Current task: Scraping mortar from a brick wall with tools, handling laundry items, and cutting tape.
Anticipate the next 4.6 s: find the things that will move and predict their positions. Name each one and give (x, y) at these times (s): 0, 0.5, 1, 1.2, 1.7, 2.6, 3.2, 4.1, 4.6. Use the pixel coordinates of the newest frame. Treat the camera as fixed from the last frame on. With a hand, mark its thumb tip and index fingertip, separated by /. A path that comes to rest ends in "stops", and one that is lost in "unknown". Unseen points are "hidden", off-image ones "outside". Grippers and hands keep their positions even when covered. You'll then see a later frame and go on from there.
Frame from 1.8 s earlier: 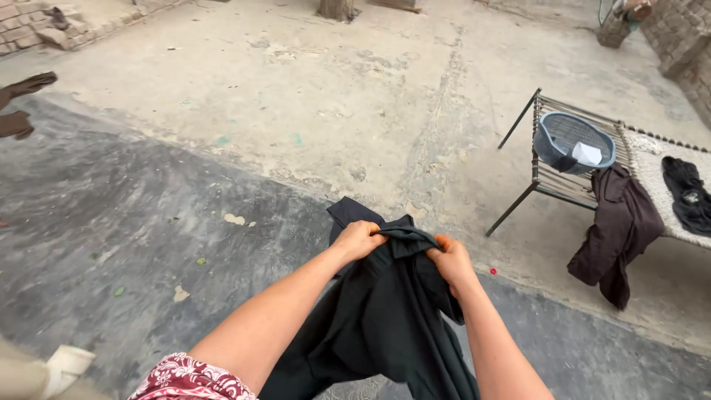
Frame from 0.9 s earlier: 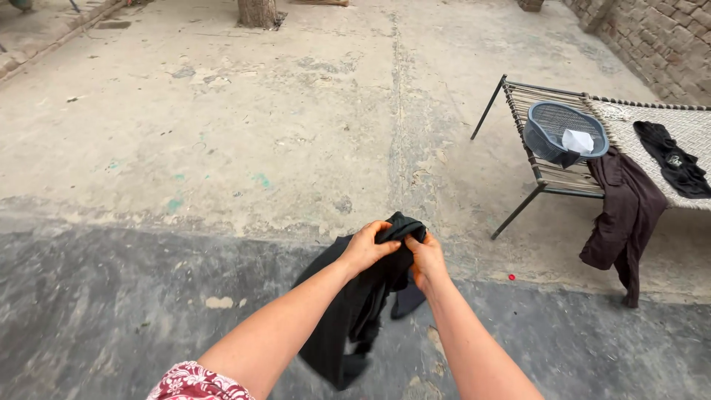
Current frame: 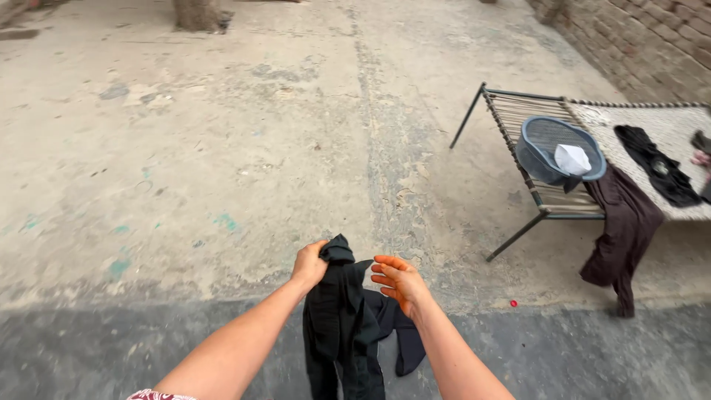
dark green garment: (340, 322) (320, 285) (298, 303) (299, 295) (294, 286) (475, 219) (502, 204) (539, 134) (536, 115)
navy trousers: (394, 328) (394, 328) (394, 328) (394, 328) (381, 292) (491, 317) (563, 318) (582, 277) (619, 215)
left hand: (329, 252)/(331, 243) (319, 249)/(323, 239) (294, 277)/(298, 266) (292, 275)/(296, 265) (283, 275)/(287, 260) (519, 197)/(530, 189) (559, 152)/(569, 147) (640, 58)/(643, 57) (641, 54)/(643, 50)
right hand: (382, 263)/(376, 256) (387, 260)/(384, 254) (377, 277)/(374, 273) (378, 289)/(376, 286) (364, 288)/(365, 286) (562, 234)/(561, 221) (604, 257)/(619, 260) outside/(710, 141) outside

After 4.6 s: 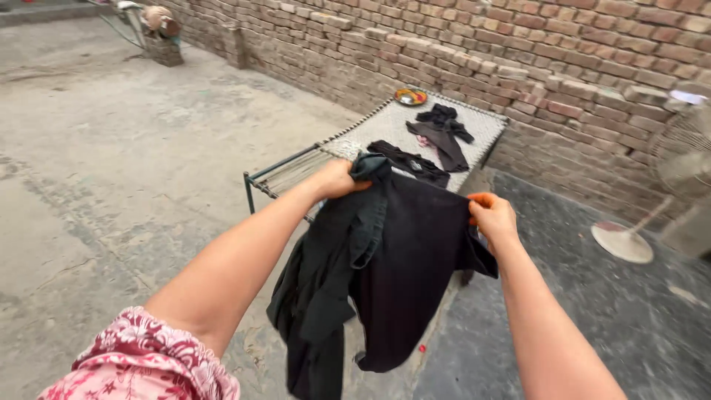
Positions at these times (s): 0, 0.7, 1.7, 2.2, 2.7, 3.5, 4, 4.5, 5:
dark green garment: (328, 272) (342, 184) (252, 130) (223, 84) (226, 58) (218, 33) (247, 30) (291, 29) (330, 40)
navy trousers: (413, 261) (391, 225) (245, 162) (198, 118) (219, 72) (193, 42) (228, 38) (269, 39) (310, 50)
left hand: (368, 186)/(364, 177) (348, 122)/(350, 120) (254, 141)/(229, 101) (221, 81)/(221, 79) (222, 49)/(228, 60) (230, 31)/(235, 42) (264, 30)/(267, 39) (305, 31)/(307, 40) (340, 42)/(341, 47)
right hand: (471, 204)/(468, 198) (375, 179)/(389, 154) (280, 107)/(271, 108) (236, 78)/(246, 83) (213, 75)/(224, 71) (213, 43)/(226, 43) (248, 39)/(257, 40) (289, 40)/(299, 41) (330, 59)/(336, 61)

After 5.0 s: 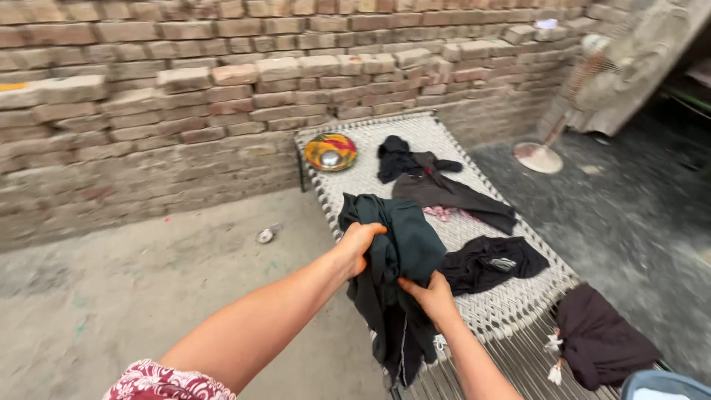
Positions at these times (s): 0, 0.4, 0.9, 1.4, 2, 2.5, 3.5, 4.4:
dark green garment: (394, 256) (428, 215) (434, 217) (435, 241) (412, 229) (412, 229) hidden hidden
navy trousers: (405, 339) (434, 295) (449, 257) (451, 270) (435, 253) hidden hidden hidden
left hand: (383, 226)/(379, 227) (417, 203)/(418, 200) (422, 210)/(415, 209) (433, 222)/(428, 217) (396, 193)/(398, 187) (303, 172)/(304, 166) (175, 147)/(168, 146) outside
right hand: (400, 281)/(404, 271) (444, 248)/(444, 241) (457, 235)/(464, 225) (462, 245)/(473, 239) (423, 208)/(423, 200) (334, 181)/(335, 176) (211, 144)/(207, 141) (34, 152)/(33, 148)

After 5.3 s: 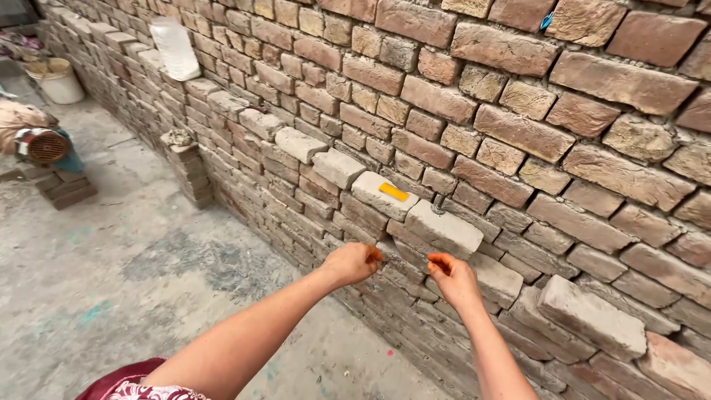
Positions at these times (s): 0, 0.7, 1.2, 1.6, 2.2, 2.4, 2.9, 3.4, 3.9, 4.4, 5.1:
small grey metal tool: (438, 204) (438, 204) (438, 204) (426, 209) (425, 210) (422, 217) (413, 212) (381, 187) (376, 183) (369, 183) (369, 184)
yellow plastic scraper: (393, 191) (393, 191) (393, 191) (393, 191) (393, 191) (393, 191) (393, 191) (393, 191) (382, 203) (378, 201) (380, 197)
left hand: (376, 266)/(377, 258) (377, 200)/(379, 198) (395, 199)/(398, 199) (394, 200)/(396, 201) (392, 203)/(393, 203) (392, 202)/(394, 204) (391, 199)/(394, 200) (381, 191)/(381, 188) (376, 187)/(375, 186) (369, 186)/(368, 186) (369, 188)/(367, 187)
right hand: (430, 266)/(431, 257) (428, 220)/(432, 213) (435, 209)/(441, 204) (428, 205)/(435, 196) (431, 206)/(435, 202) (433, 217)/(434, 214) (424, 208)/(428, 206) (385, 184)/(389, 181) (385, 198)/(389, 191) (381, 210)/(388, 196) (385, 206)/(391, 190)

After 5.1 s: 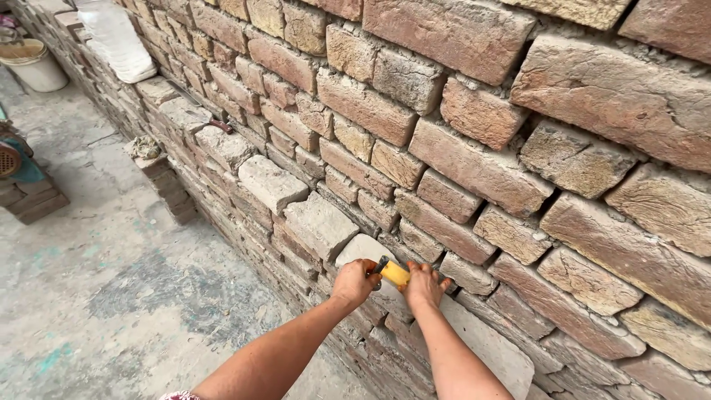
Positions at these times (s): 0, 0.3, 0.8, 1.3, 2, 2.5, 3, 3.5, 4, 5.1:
small grey metal tool: (379, 267) (374, 268) (371, 262) (369, 252) (321, 234) (248, 220) (212, 203) (215, 156) (210, 131) (205, 129)
yellow plastic scraper: (396, 274) (396, 273) (397, 270) (384, 256) (312, 238) (235, 217) (192, 190) (198, 137) (192, 114) (188, 116)
knife with brown handle: (214, 122) (214, 122) (214, 122) (214, 122) (214, 122) (214, 122) (214, 122) (214, 122) (214, 122) (232, 128)
left hand: (378, 277)/(376, 271) (373, 278)/(370, 271) (371, 273)/(368, 266) (372, 263)/(372, 262) (318, 244)/(320, 242) (253, 229)/(253, 216) (211, 205)/(200, 185) (213, 154)/(201, 143) (211, 133)/(215, 131) (201, 129)/(205, 131)
right hand: (402, 292)/(411, 263) (405, 273)/(409, 259) (410, 273)/(414, 263) (397, 260)/(400, 248) (334, 241)/(337, 232) (253, 215)/(261, 215) (212, 193)/(220, 195) (216, 145)/(221, 148) (204, 120)/(211, 124) (241, 138)/(247, 128)

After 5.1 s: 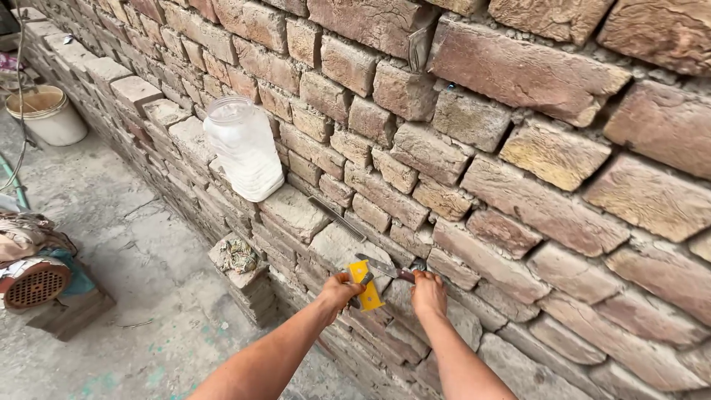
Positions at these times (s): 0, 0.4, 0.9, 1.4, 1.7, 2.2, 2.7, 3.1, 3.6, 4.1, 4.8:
small grey metal tool: (364, 281) (365, 277) (386, 280) (414, 292) (457, 325) (448, 312) (413, 280) (404, 276) (398, 279) (405, 280) (406, 307)
yellow plastic scraper: (366, 286) (365, 282) (386, 285) (411, 297) (453, 330) (443, 317) (410, 286) (401, 280) (397, 282) (404, 285) (414, 291)
knife with brown handle: (393, 270) (397, 278) (436, 302) (476, 323) (493, 368) (481, 351) (441, 325) (422, 290) (427, 281) (424, 282) (429, 301)
left hand: (364, 287)/(359, 280) (365, 283)/(357, 276) (383, 285)/(381, 278) (409, 296)/(409, 290) (450, 329)/(449, 320) (442, 316)/(439, 310) (408, 286)/(406, 278) (400, 281)/(396, 274) (396, 283)/(394, 280) (402, 282)/(399, 281) (416, 296)/(416, 292)
right hand: (413, 288)/(415, 271) (417, 291)/(416, 281) (452, 323)/(451, 317) (475, 349)/(474, 338) (485, 387)/(486, 373) (477, 369)/(472, 360) (442, 331)/(436, 327) (423, 325)/(427, 316) (425, 318)/(430, 308) (421, 317)/(429, 308) (425, 331)/(435, 320)

